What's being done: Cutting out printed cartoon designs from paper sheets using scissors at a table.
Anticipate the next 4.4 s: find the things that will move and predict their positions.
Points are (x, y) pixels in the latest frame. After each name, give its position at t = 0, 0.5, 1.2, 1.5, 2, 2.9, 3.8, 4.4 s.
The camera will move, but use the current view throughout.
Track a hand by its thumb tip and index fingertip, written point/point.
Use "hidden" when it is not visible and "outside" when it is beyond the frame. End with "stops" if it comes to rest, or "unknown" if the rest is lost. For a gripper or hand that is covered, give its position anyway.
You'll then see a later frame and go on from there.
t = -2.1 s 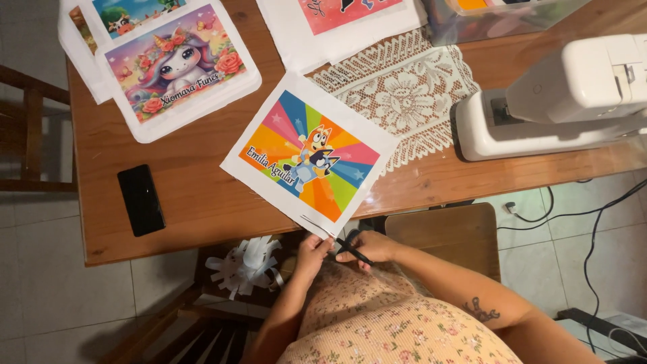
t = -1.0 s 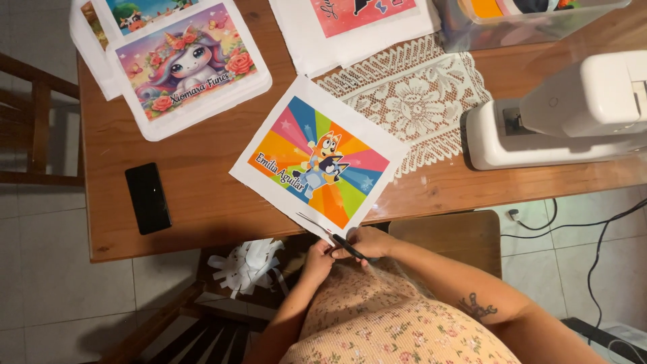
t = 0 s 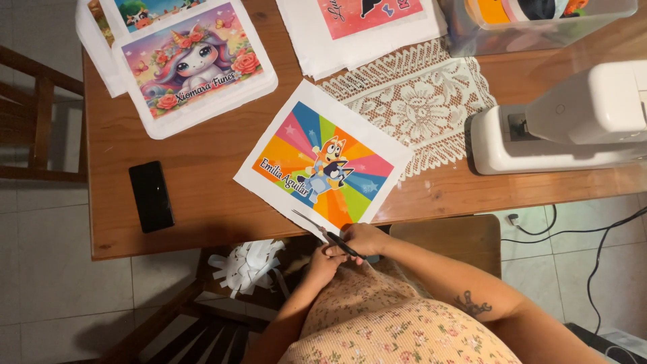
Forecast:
black-handled scissors: (330, 235) (326, 233) (317, 227) (314, 224) (309, 221) (299, 219) (284, 213) (278, 211)
left hand: (343, 253)/(342, 255) (345, 252)/(350, 254) (349, 255)/(351, 254) (347, 256)/(346, 256) (349, 256)/(347, 258) (351, 257)/(351, 261) stops
right hand: (335, 255)/(345, 257) (329, 252)/(341, 253) (320, 242)/(331, 244) (314, 239)/(330, 242) (306, 238)/(326, 239) (299, 234)/(318, 231) (293, 233)/(306, 235) (289, 229)/(301, 232)

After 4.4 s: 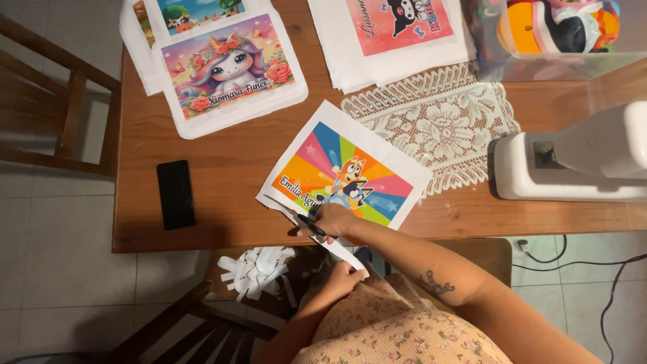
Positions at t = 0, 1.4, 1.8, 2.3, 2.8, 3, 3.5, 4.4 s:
Bluey rainbow printed sheet: (343, 182) (340, 184) (340, 185) (342, 183) (342, 183) (342, 183) (364, 192) (362, 172)
black-handled scissors: (298, 216) (282, 208) (277, 209) (273, 209) (345, 170) (352, 180) (375, 215) (429, 235)
white paper strip: (326, 244) (318, 238) (317, 239) (317, 245) (259, 277) hidden hidden hidden
left hand: (364, 272)/(363, 277) (366, 277)/(360, 280) (366, 278)/(361, 280) (367, 282)/(357, 284) (279, 286)/(271, 289) (298, 258)/(302, 251) (332, 198)/(339, 170) (321, 176)/(352, 177)
right hand: (308, 235)/(319, 239) (278, 226)/(306, 233) (275, 228)/(302, 233) (276, 231)/(302, 231) (366, 176)/(366, 170) (380, 190)/(378, 171) (379, 235)/(390, 226) (420, 252)/(425, 252)

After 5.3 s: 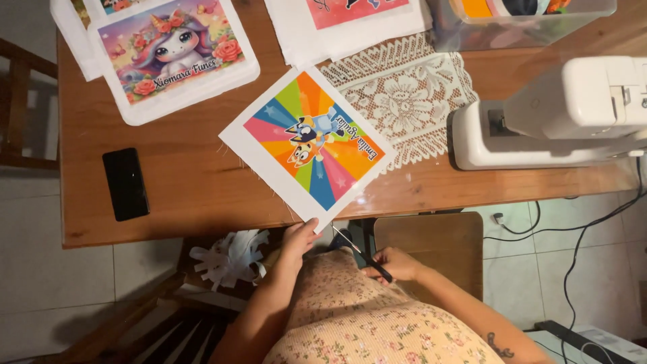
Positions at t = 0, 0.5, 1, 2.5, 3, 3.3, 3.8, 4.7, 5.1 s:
black-handled scissors: (362, 254) (345, 246) (343, 243) (338, 237) (334, 235) (334, 236) (331, 233) (322, 226) (321, 224)
left hand: (319, 217)/(313, 221) (320, 220)/(312, 220) (322, 222)/(315, 221) (326, 226)/(323, 227) (328, 230)/(325, 231) (329, 232)/(328, 231) (328, 237)/(328, 234) (325, 242)/(327, 239) (323, 243)/(325, 244)
right hand: (361, 274)/(375, 275) (342, 267)/(360, 271) (341, 265)/(359, 269) (332, 260)/(350, 264) (329, 258)/(347, 261) (333, 258)/(350, 260) (329, 256)/(348, 258) (319, 250)/(337, 254) (321, 245)/(334, 250)

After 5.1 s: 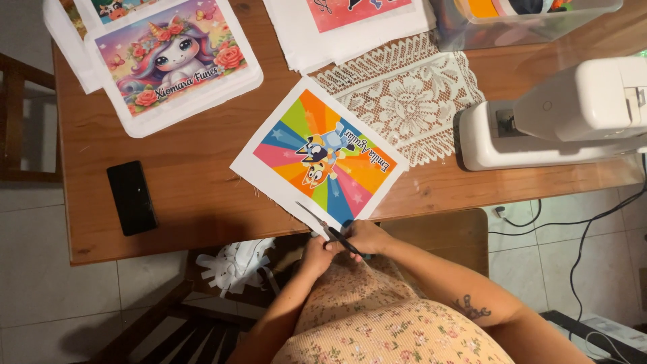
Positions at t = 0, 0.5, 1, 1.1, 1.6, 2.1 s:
black-handled scissors: (331, 231) (326, 228) (320, 225) (316, 221) (313, 221) (310, 220)
left hand: (331, 247)/(333, 248) (341, 249)/(340, 251) (342, 245)/(344, 249) (342, 247)/(343, 250) (345, 247)/(341, 251) (347, 250)/(338, 253)
right hand: (332, 252)/(345, 256) (332, 249)/(340, 254) (327, 248)/(334, 251) (326, 245)/(333, 247) (317, 238)/(330, 243) (304, 237)/(332, 243)

